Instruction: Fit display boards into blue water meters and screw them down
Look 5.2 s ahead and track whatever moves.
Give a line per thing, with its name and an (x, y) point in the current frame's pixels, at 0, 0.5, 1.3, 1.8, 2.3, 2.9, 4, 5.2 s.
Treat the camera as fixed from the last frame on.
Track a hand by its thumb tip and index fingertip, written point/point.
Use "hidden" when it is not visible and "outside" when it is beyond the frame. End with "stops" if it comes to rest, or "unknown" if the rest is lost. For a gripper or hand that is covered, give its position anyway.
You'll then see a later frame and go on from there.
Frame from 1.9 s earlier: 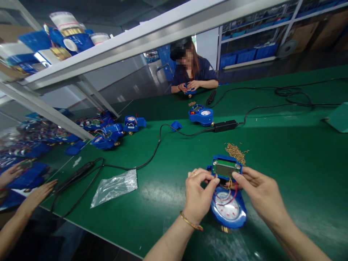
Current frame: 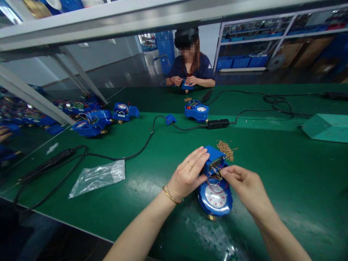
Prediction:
green LCD display board in blue casing: (214, 159) (215, 159) (209, 163) (209, 163) (208, 162) (209, 163) (206, 162) (209, 162)
left hand: (206, 171)/(212, 156) (207, 171)/(213, 156) (207, 174)/(202, 155) (205, 173)/(202, 156) (205, 173)/(202, 155) (205, 173)/(202, 156) (204, 173)/(198, 154) (205, 173)/(201, 156)

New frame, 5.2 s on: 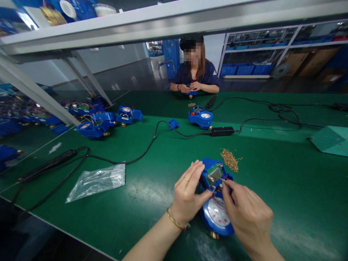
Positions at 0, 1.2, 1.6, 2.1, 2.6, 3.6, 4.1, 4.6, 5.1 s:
left hand: (209, 185)/(206, 167) (215, 188)/(204, 165) (222, 188)/(209, 163) (222, 188)/(209, 164) (221, 187)/(208, 164) (222, 186)/(209, 163) (221, 185)/(209, 163) stops
right hand: (224, 185)/(224, 184) (219, 188)/(221, 187) (217, 188)/(218, 190) (221, 196)/(219, 193) (222, 189)/(223, 186) (222, 192)/(219, 191) (222, 189)/(226, 187) (221, 188)/(222, 187) (221, 190)/(220, 188)

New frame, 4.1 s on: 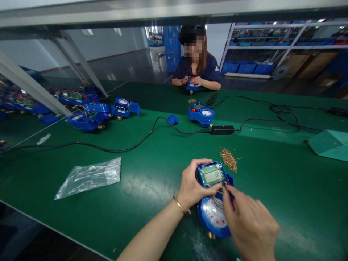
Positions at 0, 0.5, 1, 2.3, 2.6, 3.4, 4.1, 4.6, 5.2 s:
left hand: (222, 186)/(210, 163) (221, 187)/(210, 163) (221, 185)/(209, 162) (224, 192)/(214, 164) (228, 197)/(217, 165) (227, 196)/(216, 165) (227, 198)/(222, 167) (228, 201)/(221, 170) (225, 193)/(217, 168)
right hand: (224, 191)/(227, 188) (223, 190)/(223, 188) (223, 192)/(221, 189) (226, 186)/(223, 187) (227, 188)/(224, 189) (224, 184)/(223, 190) (225, 186)/(225, 192) (226, 187)/(226, 193) (230, 190)/(236, 185)

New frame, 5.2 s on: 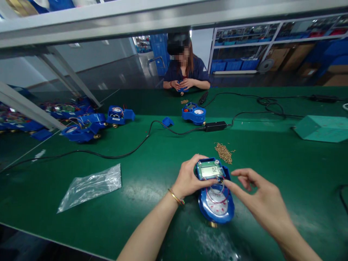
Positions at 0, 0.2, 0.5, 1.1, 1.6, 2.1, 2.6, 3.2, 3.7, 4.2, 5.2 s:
right hand: (224, 179)/(230, 175) (220, 186)/(223, 185) (221, 194)/(226, 203) (226, 181)/(230, 188) (228, 170)/(232, 177) (223, 175)/(227, 181) (224, 175)/(228, 180) (221, 171)/(219, 175) (220, 180)/(222, 174) (216, 181)/(214, 183) (224, 183)/(222, 186)

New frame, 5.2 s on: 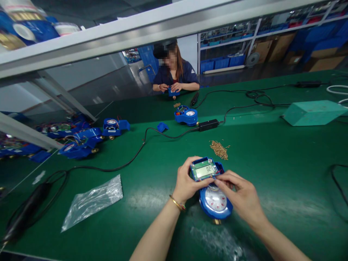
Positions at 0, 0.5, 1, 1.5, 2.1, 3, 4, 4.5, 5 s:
green LCD display board in blue casing: (204, 170) (204, 170) (206, 170) (204, 169) (206, 168) (208, 171) (207, 168) (209, 171) (210, 175)
left hand: (215, 180)/(203, 160) (217, 181)/(205, 161) (218, 182)/(208, 161) (215, 180)/(205, 159) (216, 179)/(205, 158) (219, 182)/(208, 162) (218, 177)/(206, 160) (218, 180)/(208, 161) (220, 187)/(210, 165)
right hand: (218, 179)/(217, 183) (213, 176)/(212, 178) (215, 178)/(214, 182) (227, 175)/(227, 174) (217, 182)/(216, 185) (224, 175)/(221, 173) (212, 177)/(212, 185) (217, 171)/(218, 178) (225, 175)/(222, 181)

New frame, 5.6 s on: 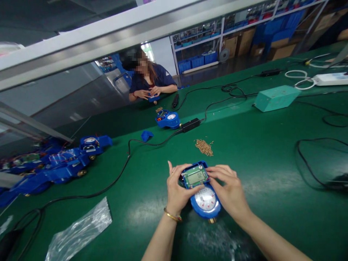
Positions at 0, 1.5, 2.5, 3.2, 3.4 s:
right hand: (208, 176)/(204, 177) (203, 172)/(205, 177) stops

